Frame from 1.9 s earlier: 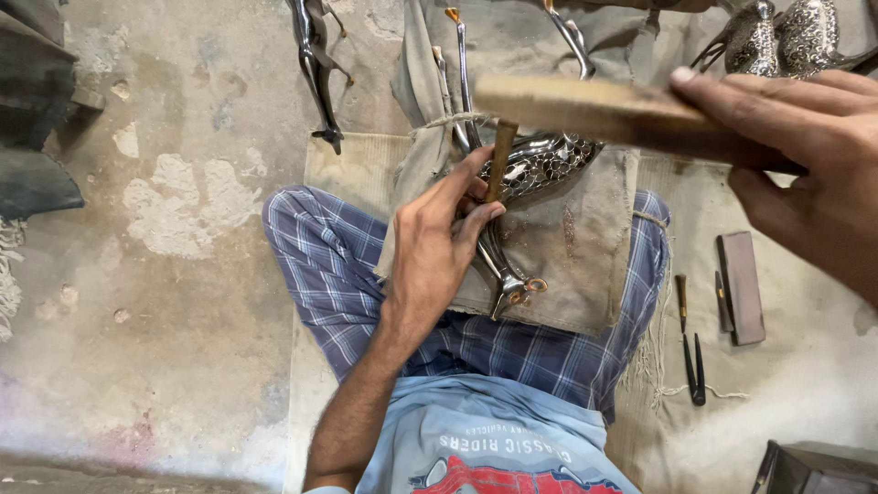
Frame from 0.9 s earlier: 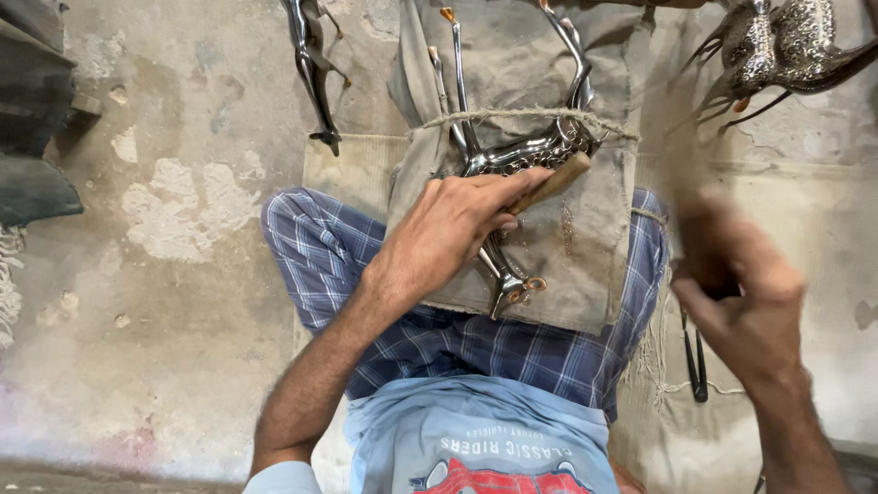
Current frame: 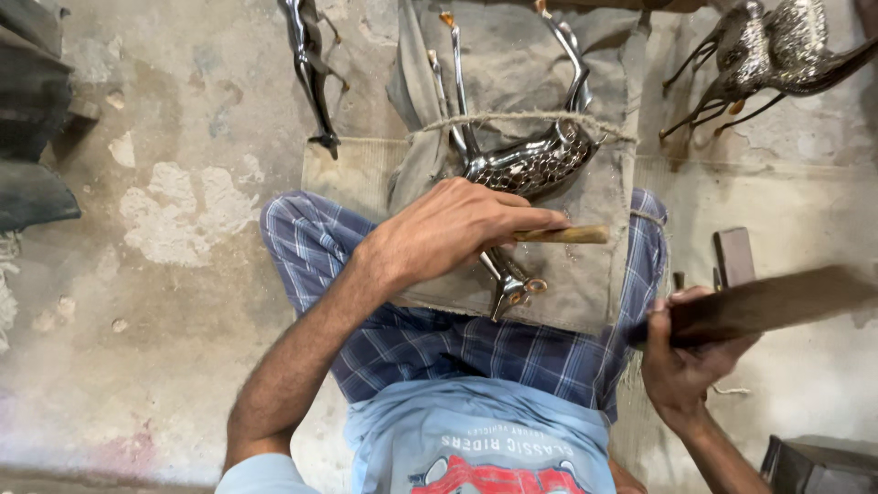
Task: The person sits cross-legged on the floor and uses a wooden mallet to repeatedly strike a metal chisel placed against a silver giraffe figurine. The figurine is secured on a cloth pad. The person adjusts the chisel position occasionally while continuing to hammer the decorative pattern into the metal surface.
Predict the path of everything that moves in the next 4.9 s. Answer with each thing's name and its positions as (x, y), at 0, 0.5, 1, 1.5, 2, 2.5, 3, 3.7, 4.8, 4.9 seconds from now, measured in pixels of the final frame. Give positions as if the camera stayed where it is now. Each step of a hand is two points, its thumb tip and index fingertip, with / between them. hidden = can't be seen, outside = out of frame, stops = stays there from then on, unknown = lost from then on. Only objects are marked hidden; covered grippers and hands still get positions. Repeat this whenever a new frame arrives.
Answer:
wooden mallet stick: (755, 306) (670, 203) (619, 112) (759, 137) (680, 302) (638, 330) (624, 323) (671, 298) (733, 248) (669, 265)
metal chisel with golden-brown handle: (551, 236) (478, 173) (474, 174) (476, 160) (565, 218) (571, 244) (570, 249) (565, 209) (565, 217) (568, 225)
left hand: (514, 235)/(561, 215) (487, 213)/(470, 154) (486, 213)/(465, 157) (487, 205)/(473, 137) (532, 245)/(568, 201) (525, 254)/(574, 227) (531, 251)/(581, 232) (533, 238)/(557, 194) (532, 247)/(565, 204) (535, 250)/(572, 211)
right hand: (669, 304)/(744, 286) (689, 257)/(705, 192) (720, 128)/(668, 47) (716, 251)/(773, 197) (632, 349)/(661, 313) (589, 374)/(623, 339) (579, 374)/(611, 344) (629, 351)/(675, 301) (680, 311)/(746, 244) (672, 312)/(709, 254)

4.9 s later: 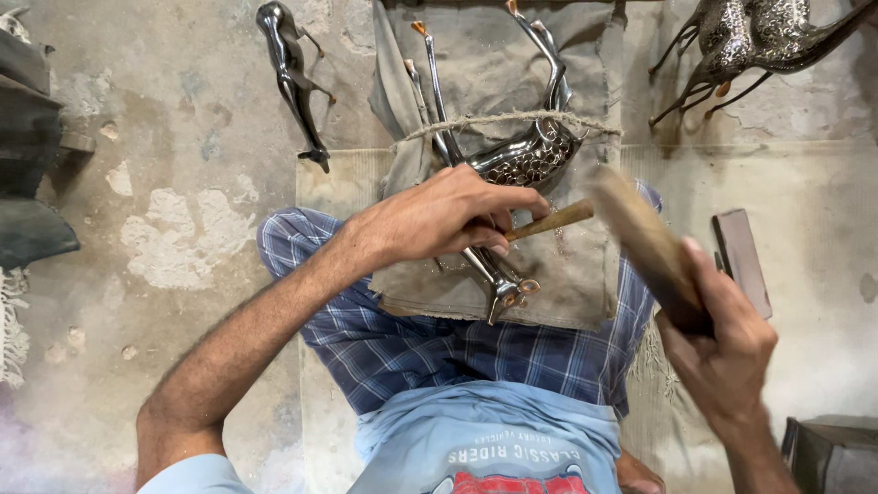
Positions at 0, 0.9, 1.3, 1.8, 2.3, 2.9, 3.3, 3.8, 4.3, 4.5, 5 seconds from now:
wooden mallet stick: (656, 255) (730, 281) (650, 276) (655, 241) (657, 270) (663, 264) (693, 268) (674, 296) (656, 283) (680, 316) (700, 305)
metal chisel with golden-brown handle: (545, 222) (553, 235) (547, 221) (540, 212) (547, 225) (552, 234) (553, 236) (553, 241) stops
left hand: (514, 250)/(548, 208) (513, 252)/(556, 216) (516, 253)/(543, 212) (518, 258)/(533, 203) (515, 257)/(552, 206) (524, 260)/(559, 214) (525, 260)/(562, 218) (524, 268)/(558, 227) (519, 267)/(558, 227) (518, 268)/(560, 230) (517, 273)/(558, 236)
right hand: (665, 303)/(694, 241) (646, 323)/(688, 287) (647, 337)/(674, 280) (679, 312)/(693, 243) (673, 333)/(693, 268) (663, 329)/(699, 267) (670, 324)/(720, 266) (663, 339)/(695, 276) (665, 335)/(692, 278) (657, 342)/(683, 282) (654, 337)/(670, 315)

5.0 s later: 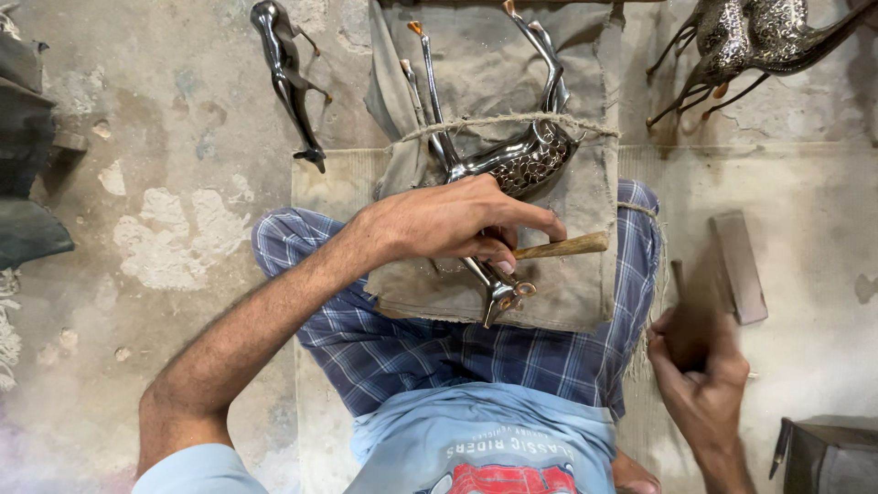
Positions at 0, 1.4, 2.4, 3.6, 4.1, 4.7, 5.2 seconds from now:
wooden mallet stick: (700, 305) (709, 296) (724, 293) (716, 226) (706, 223) (683, 225) (659, 249)
metal chisel with golden-brown handle: (554, 248) (554, 246) (555, 245) (540, 202) stops
left hand: (518, 273)/(559, 236) (514, 268)/(561, 235) (516, 266)/(563, 230) (513, 237)/(547, 179) (510, 235)/(545, 177) (511, 239)/(547, 177) (506, 234)/(545, 180)
right hand: (654, 336)/(670, 315) (663, 333)/(710, 285) (664, 338)/(693, 301) (665, 290)/(694, 234) (660, 289)/(696, 235) (662, 290)/(710, 232) (652, 312)/(688, 248)

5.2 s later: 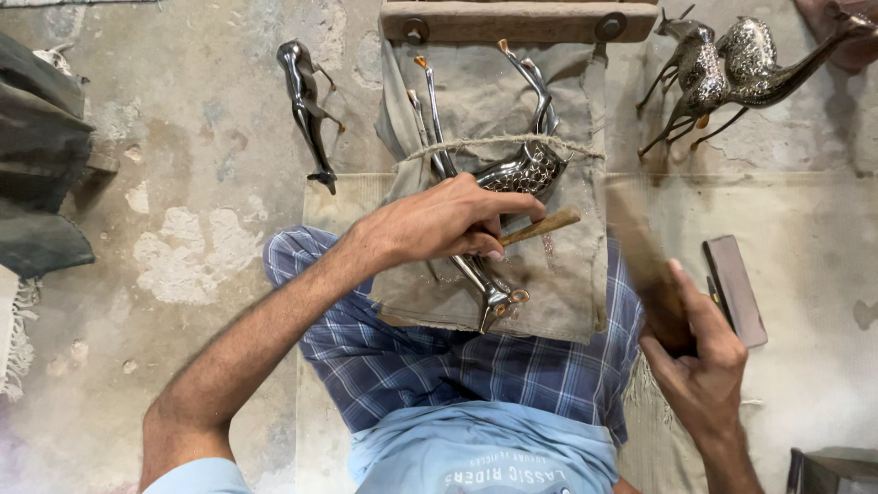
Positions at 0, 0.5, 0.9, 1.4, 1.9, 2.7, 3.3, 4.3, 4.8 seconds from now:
wooden mallet stick: (650, 272) (659, 290) (664, 301) (621, 303) (649, 297) (672, 303) (621, 293) (637, 308) (633, 312)
left hand: (503, 253)/(539, 204) (500, 250)/(547, 216) (499, 259)/(546, 224) (497, 259)/(546, 226) (501, 254)/(546, 216) (499, 257)/(545, 218) (498, 258)/(543, 220) (501, 255)/(554, 218) (501, 254)/(553, 218)
right hand: (647, 334)/(677, 270) (636, 353)/(677, 289) (626, 357)/(680, 297) (612, 370)/(648, 298) (620, 358)/(662, 291) (620, 348)/(665, 310) (611, 365)/(636, 308) (603, 365)/(646, 327) (595, 365)/(633, 332)

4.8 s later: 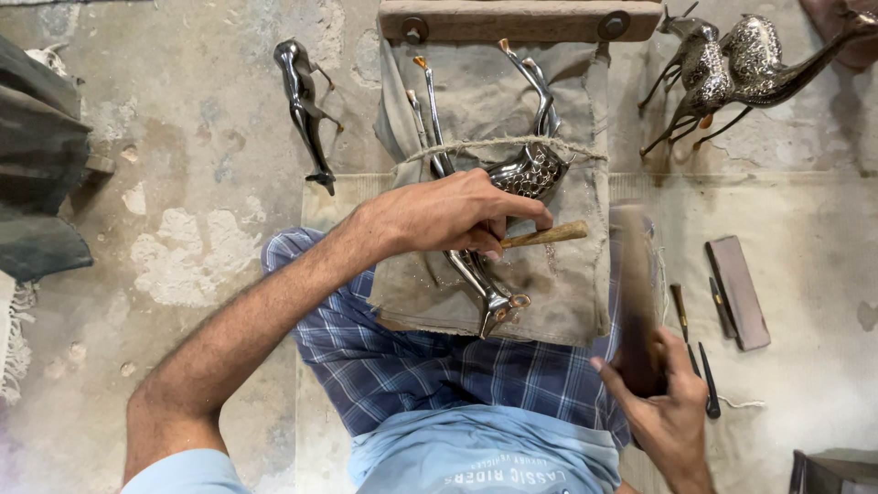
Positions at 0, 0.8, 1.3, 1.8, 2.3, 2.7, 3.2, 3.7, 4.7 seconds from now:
wooden mallet stick: (637, 313) (658, 330) (644, 327) (627, 319) (626, 316) (671, 326) (671, 325) (662, 321) (681, 304)
right hand: (599, 366)/(637, 333) (607, 357)/(640, 341) (596, 364)/(628, 343) (590, 368)/(626, 328) (587, 369)/(621, 329) (607, 359)/(649, 323) (602, 358)/(644, 320) (605, 360)/(641, 338) (615, 353)/(645, 330)

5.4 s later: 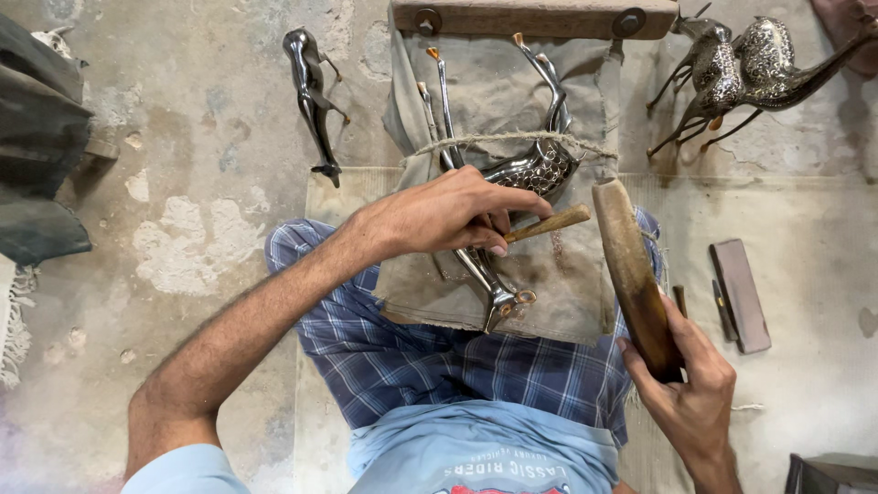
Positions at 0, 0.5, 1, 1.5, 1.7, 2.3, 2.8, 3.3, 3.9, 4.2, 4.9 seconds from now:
wooden mallet stick: (635, 281) (684, 288) (661, 305) (630, 295) (630, 301) (645, 315) (659, 323) (623, 333) (644, 339) (632, 353) (660, 347)
metal chisel with golden-brown handle: (542, 226) (548, 189) (542, 219) (546, 221) (545, 220) (545, 224) (545, 226) (546, 230) (546, 234) (545, 236) (557, 181)
left hand: (507, 254)/(549, 208) (517, 216)/(555, 176) (508, 236)/(552, 207) (509, 245)/(552, 208) (508, 245)/(550, 211) (507, 242)/(552, 207) (504, 239)/(554, 210) (504, 239)/(553, 212) (501, 242)/(552, 219) (503, 240)/(551, 222) (525, 205)/(570, 166)
right hand: (625, 347)/(662, 296) (650, 347)/(694, 287) (608, 362)/(662, 317) (600, 361)/(653, 307) (592, 360)/(628, 306) (596, 357)/(634, 331) (589, 362)/(633, 326) (571, 375)/(608, 348) (585, 370)/(624, 338) (567, 378)/(602, 351) (600, 374)/(637, 355)

